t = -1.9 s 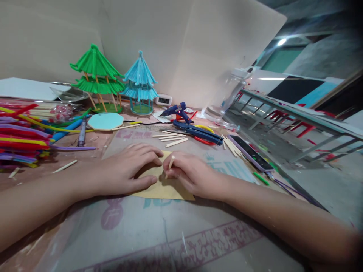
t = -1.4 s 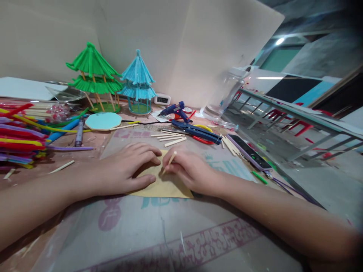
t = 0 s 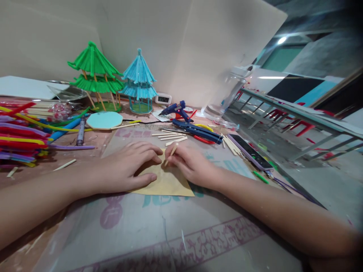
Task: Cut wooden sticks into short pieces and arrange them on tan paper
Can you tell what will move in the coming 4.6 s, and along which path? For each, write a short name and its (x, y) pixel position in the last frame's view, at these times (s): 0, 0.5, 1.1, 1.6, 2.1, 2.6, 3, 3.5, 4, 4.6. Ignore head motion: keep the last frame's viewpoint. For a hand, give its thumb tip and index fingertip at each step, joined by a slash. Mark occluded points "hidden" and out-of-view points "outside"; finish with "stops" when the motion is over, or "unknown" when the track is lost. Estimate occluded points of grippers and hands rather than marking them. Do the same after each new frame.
short wooden stick: (171, 154) (172, 148) (183, 145) (184, 145) (176, 152) (126, 124) stops
short wooden stick: hidden hidden hidden hidden hidden hidden hidden (180, 136) (181, 149) (180, 150)
left hand: (156, 176)/(160, 165) (156, 176)/(159, 165) (156, 175)/(160, 166) (156, 175)/(160, 165) (159, 159)/(160, 164) (117, 123)/(113, 129) (158, 134)/(153, 131) (166, 150)/(162, 159) (169, 171)/(171, 175) (156, 173)/(160, 168)
right hand: (170, 154)/(168, 160) (169, 155)/(168, 161) (180, 138)/(182, 146) (183, 138)/(182, 148) (165, 156)/(169, 157) (180, 136)/(178, 136) (181, 137)/(180, 138) (178, 142)/(175, 137) (181, 142)/(176, 152) (178, 143)/(176, 153)

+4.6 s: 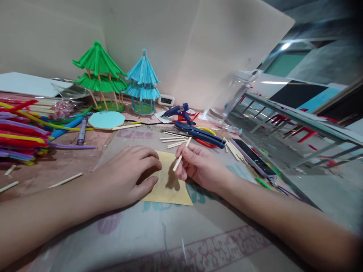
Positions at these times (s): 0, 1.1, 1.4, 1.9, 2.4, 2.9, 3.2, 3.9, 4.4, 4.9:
short wooden stick: (182, 154) (177, 165) (175, 158) (173, 174) (176, 158) (175, 154) (174, 156) (179, 151) (175, 155) (175, 156)
left hand: (157, 177)/(160, 171) (157, 177)/(160, 172) (158, 176)/(159, 174) (158, 177)/(157, 176) (158, 177)/(159, 174) (157, 177)/(160, 174) (156, 177)/(161, 174) (160, 171)/(163, 168) (164, 171)/(162, 171) (164, 172)/(161, 174)
right hand: (181, 147)/(178, 157) (168, 168)/(171, 176) (167, 167)/(168, 174) (166, 171)/(167, 178) (170, 165)/(169, 172) (168, 166)/(169, 173) (169, 167)/(168, 172) (177, 151)/(174, 153) (174, 155)/(173, 155) (174, 157)/(173, 157)

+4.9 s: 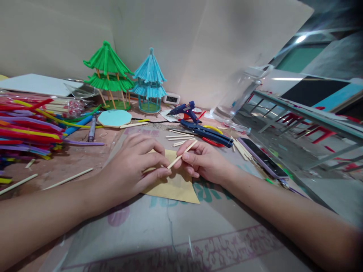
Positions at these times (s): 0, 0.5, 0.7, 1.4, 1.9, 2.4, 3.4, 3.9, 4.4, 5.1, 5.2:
short wooden stick: (182, 154) (174, 157) (171, 162) (172, 166) (173, 169) (179, 164) (180, 160) (179, 157) (180, 156) (180, 182) (181, 161)
left hand: (170, 170)/(168, 171) (166, 164)/(162, 166) (165, 164)/(163, 165) (165, 160)/(160, 161) (164, 158)/(160, 155) (164, 158)/(161, 158) (164, 172)/(163, 172) stops
right hand: (181, 155)/(179, 155) (180, 154)/(180, 156) (175, 159)/(178, 165) (172, 169)/(172, 179) (171, 171)/(170, 181) (175, 166)/(177, 170) (173, 170)/(175, 175) (172, 172)/(174, 177) (173, 172)/(176, 178) (173, 180)/(175, 184) (175, 175)/(176, 181)

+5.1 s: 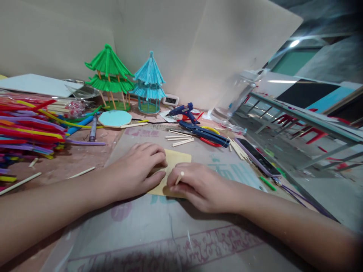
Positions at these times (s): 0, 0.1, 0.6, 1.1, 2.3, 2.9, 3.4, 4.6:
short wooden stick: (179, 179) (179, 160) (192, 144) (187, 151) (188, 155) (189, 154) (183, 164) (182, 156)
left hand: (164, 170)/(163, 171) (164, 170)/(163, 170) (163, 170)/(164, 169) (163, 170)/(163, 169) (167, 165)/(169, 169) (159, 157)/(156, 168) (171, 170)/(167, 173) (168, 167)/(169, 168)
right hand: (172, 177)/(174, 181) (174, 173)/(175, 179) (181, 147)/(184, 152) (185, 151)/(181, 158) (174, 163)/(176, 164) (178, 158)/(177, 164) (173, 169)/(167, 176) (178, 158)/(179, 156)

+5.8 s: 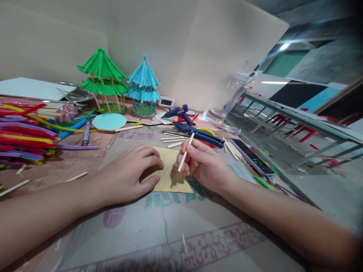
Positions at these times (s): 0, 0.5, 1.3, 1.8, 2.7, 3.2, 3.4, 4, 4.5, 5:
short wooden stick: (186, 152) (178, 167) (172, 163) (169, 172) (175, 161) (173, 169) (173, 179) (172, 179) (184, 150) (184, 150)
right hand: (184, 146)/(185, 152) (171, 167)/(173, 175) (170, 174)/(168, 182) (167, 179)/(167, 188) (172, 172)/(168, 177) (172, 173)/(168, 180) (172, 174)/(167, 181) (172, 175)/(168, 181) (181, 143)/(182, 151) (182, 144)/(181, 152)

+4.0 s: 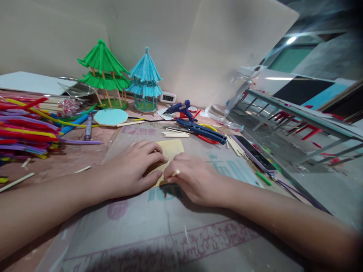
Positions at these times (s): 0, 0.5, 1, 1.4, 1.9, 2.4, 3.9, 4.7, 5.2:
short wooden stick: (175, 174) (187, 145) (187, 145) (183, 149) (185, 151) (178, 157) (181, 153) (168, 161) (167, 169)
left hand: (162, 171)/(165, 167) (162, 170)/(167, 164) (161, 170)/(167, 164) (162, 170)/(164, 168) (162, 170)/(167, 164) (161, 171)/(165, 165) (160, 163)/(163, 170) (162, 161)/(157, 163) (166, 168)/(169, 166)
right hand: (174, 170)/(170, 176) (183, 138)/(185, 146) (185, 139)/(183, 147) (184, 146)/(182, 151) (176, 153)/(177, 158) (171, 159)/(174, 166) (172, 154)/(175, 157) (173, 162)/(175, 163) (169, 175)/(165, 181)

